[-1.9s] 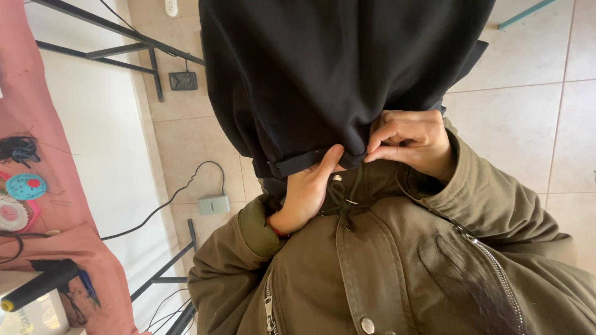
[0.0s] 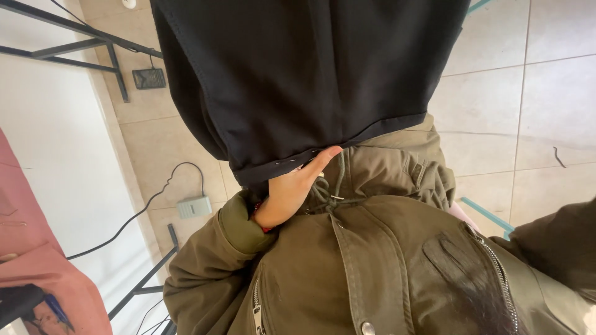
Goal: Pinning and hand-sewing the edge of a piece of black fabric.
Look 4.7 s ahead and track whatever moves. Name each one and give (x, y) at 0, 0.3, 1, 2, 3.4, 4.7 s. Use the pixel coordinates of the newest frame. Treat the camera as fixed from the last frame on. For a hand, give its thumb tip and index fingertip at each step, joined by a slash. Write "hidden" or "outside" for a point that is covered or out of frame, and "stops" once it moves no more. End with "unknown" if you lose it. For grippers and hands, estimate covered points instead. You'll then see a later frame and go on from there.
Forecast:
black fabric: (307, 84) (308, 82) (308, 92) (304, 94) (302, 99) (301, 99)
left hand: (327, 158)/(334, 146) (331, 157)/(337, 142) (344, 170)/(350, 146) (344, 188)/(349, 161) (329, 181)/(349, 163) (328, 181)/(348, 161)

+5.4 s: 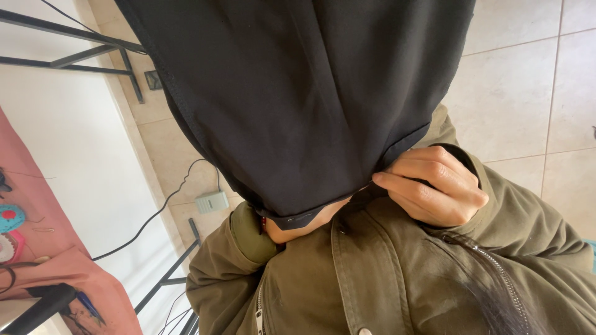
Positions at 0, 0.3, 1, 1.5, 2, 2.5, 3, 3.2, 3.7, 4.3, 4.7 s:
left hand: (339, 196)/(350, 171) (337, 195)/(347, 169) (344, 195)/(358, 170) (344, 196)/(357, 170) (355, 203)/(364, 170) (353, 200)/(360, 175) (356, 198)/(362, 170) (356, 200)/(363, 174) (358, 200)/(362, 172) (357, 199)/(362, 170) (356, 194)/(357, 159)
right hand: (380, 169)/(381, 170) (384, 175)/(380, 171) (381, 177)/(378, 174) (381, 186)/(379, 172) (386, 178)/(382, 172) (376, 172)/(382, 174) (378, 184)/(381, 177) (380, 183)/(382, 177) (386, 187)/(380, 177) (384, 182)/(379, 174) (385, 191)/(380, 176)

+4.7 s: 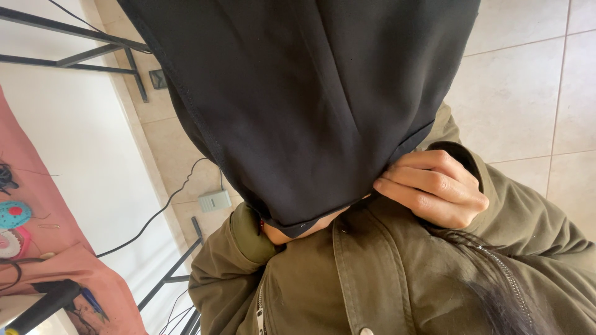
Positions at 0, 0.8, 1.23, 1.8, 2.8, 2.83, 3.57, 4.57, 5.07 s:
black fabric: (303, 104) (304, 104) (304, 105) (304, 104) (304, 103) (304, 102) (304, 97) (301, 90) (290, 89)
sewing needle with thread: (371, 192) (373, 190) (373, 190) (372, 192) (370, 190) (370, 190) (356, 195) hidden hidden
left hand: (359, 195)/(360, 159) (365, 205)/(358, 158) (358, 195)/(354, 155) (312, 161)/(310, 139) (313, 160)/(314, 142) (312, 160)/(313, 142) (338, 182)/(343, 160) (334, 191)/(355, 170) (305, 160)/(343, 172)
right hand: (387, 191)/(382, 176) (389, 176)/(385, 174) (378, 169)/(385, 172) (378, 175)/(384, 175) (382, 181)/(382, 175) (381, 181)/(382, 174) (372, 186)/(383, 184) (414, 277)/(420, 275) unknown

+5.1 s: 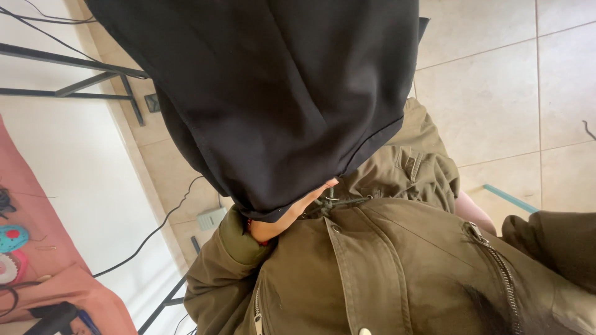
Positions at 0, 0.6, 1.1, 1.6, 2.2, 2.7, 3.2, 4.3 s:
black fabric: (275, 95) (276, 94) (282, 97) (286, 97) (307, 91) (297, 85) (290, 87) (286, 90)
left hand: (293, 163)/(330, 172) (325, 190)/(333, 173) (327, 193)/(334, 178) (339, 201)/(334, 181) (310, 172)/(317, 158) (338, 165)/(350, 151) (348, 183)/(355, 166) (341, 177)/(351, 153)

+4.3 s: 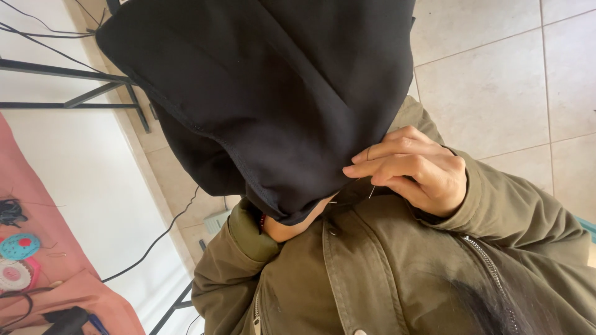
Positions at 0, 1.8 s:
sewing needle with thread: (372, 192) (360, 181)

